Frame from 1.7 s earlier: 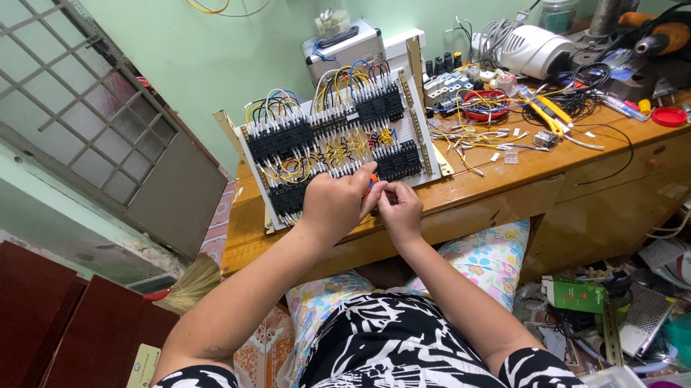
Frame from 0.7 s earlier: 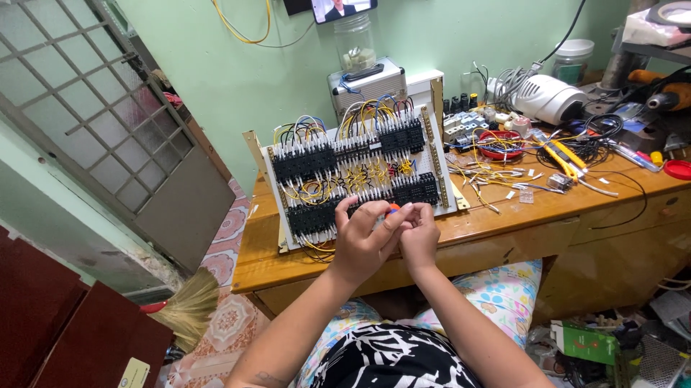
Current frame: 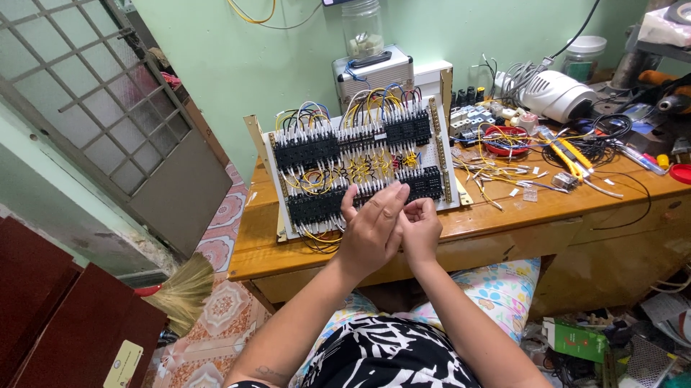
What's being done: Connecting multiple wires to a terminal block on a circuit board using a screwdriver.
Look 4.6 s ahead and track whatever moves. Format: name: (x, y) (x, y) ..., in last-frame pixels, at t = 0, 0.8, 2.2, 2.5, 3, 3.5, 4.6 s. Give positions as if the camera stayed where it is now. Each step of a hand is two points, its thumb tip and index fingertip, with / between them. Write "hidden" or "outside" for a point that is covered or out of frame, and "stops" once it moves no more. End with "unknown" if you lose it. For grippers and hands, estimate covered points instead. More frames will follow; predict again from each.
orange and blue screwdriver: (398, 202) (399, 202) (400, 200) (402, 204) (399, 202) hidden (351, 341)
left hand: (401, 215)/(410, 190) (407, 217)/(414, 203) (412, 217)/(419, 191) (407, 214)/(418, 197) (408, 214)/(416, 203) (404, 213)/(423, 194) (335, 343)/(346, 320)
right hand: (401, 209)/(409, 207) (406, 207)/(409, 215) (405, 213)/(406, 213) (404, 211)/(406, 214) (403, 209)/(407, 214) (399, 211)/(405, 207) (479, 158)/(484, 156)

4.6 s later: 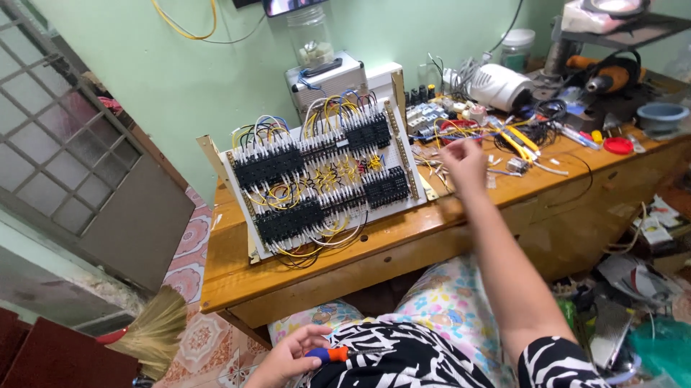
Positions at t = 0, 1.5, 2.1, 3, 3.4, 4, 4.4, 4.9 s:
orange and blue screwdriver: (338, 354) (346, 337) (270, 312) (260, 315) (277, 306) (285, 316) (293, 316) (295, 313)
short yellow wire with white ends: (459, 138) (454, 51) (314, 273) (297, 326) (313, 313) (314, 316) (320, 316) (316, 303)
left hand: (322, 359)/(331, 333) (339, 347)/(342, 335) (291, 316)/(298, 303) (287, 302)/(287, 312) (304, 306)/(305, 315) (310, 308)/(314, 320) (317, 307)/(318, 311) (315, 303)/(316, 300)
right hand: (436, 153)/(441, 152) (452, 45)/(451, 48) (320, 275)/(317, 268) (304, 337)/(304, 332) (319, 312)/(317, 311) (312, 321)/(318, 325) (315, 317)/(326, 323) (316, 310)/(320, 314)

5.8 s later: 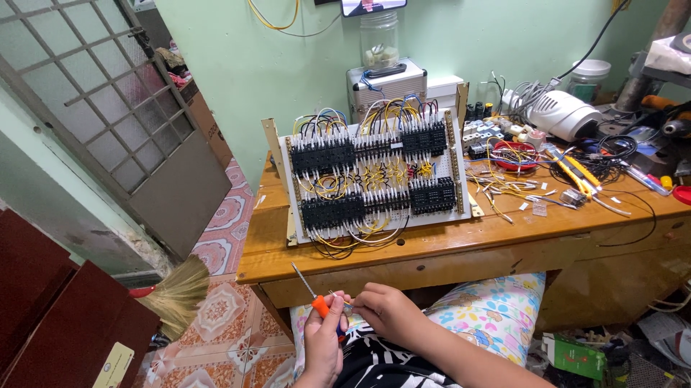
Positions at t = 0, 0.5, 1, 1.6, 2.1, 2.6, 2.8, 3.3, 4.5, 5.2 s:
orange and blue screwdriver: (321, 305) (315, 306) (309, 307) (331, 302) (348, 311) (356, 311) (355, 312) (357, 313) (344, 296) (255, 263)
short yellow wire with white ends: (349, 306) (352, 306) (355, 313) (373, 322) (382, 324) (385, 325) (382, 326) (386, 324) (386, 320) (372, 304)
left hand: (339, 299)/(341, 295) (336, 300)/(338, 296) (328, 299)/(331, 296) (351, 301)/(356, 298) (370, 315)/(373, 313) (378, 319)/(376, 317) (376, 317)/(372, 319) (378, 319)/(377, 315) (357, 314)/(349, 283) (250, 285)/(232, 268)
right hand: (355, 308)/(356, 310) (362, 308)/(367, 310) (372, 314)/(382, 321) (395, 323)/(400, 328) (373, 311)/(373, 307) (379, 307)/(379, 305) (373, 313)/(374, 314) (378, 308)/(379, 306) (382, 299)/(384, 302) (357, 267)/(356, 271)

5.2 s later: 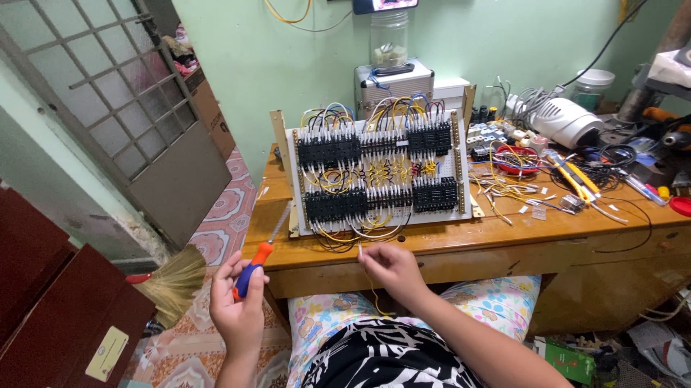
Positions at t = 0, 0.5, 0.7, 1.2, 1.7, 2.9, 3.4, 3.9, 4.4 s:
orange and blue screwdriver: (262, 252) (294, 231) (301, 230) (306, 229) hidden (313, 224) (313, 235) (305, 223) (308, 223)
short yellow wire with white ends: (375, 297) (346, 268) (345, 269) (342, 275) stops
left hand: (257, 273)/(240, 256) (294, 238)/(282, 230) (302, 236)/(294, 228) (308, 236)/(305, 228) (321, 231)/(318, 224) (313, 231)/(302, 196) (320, 225)/(322, 205) (309, 220)/(299, 206) (306, 228)/(299, 206)
right hand: (361, 261)/(360, 264) (336, 233)/(336, 231) (332, 234)/(332, 233) stops

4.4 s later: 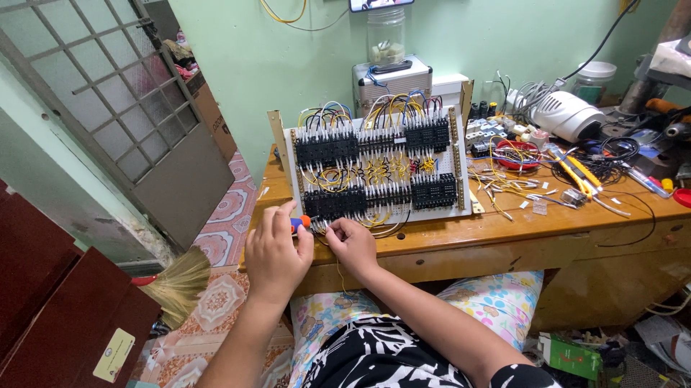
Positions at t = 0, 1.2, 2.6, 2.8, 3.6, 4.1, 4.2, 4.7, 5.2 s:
orange and blue screwdriver: (304, 221) (309, 221) (274, 250) (275, 253) (249, 197) (264, 197) stops
left hand: (303, 227)/(295, 205) (316, 226)/(302, 213) (267, 257)/(254, 249) (265, 260)/(254, 253) (247, 211)/(251, 201) (273, 208)/(272, 201) stops

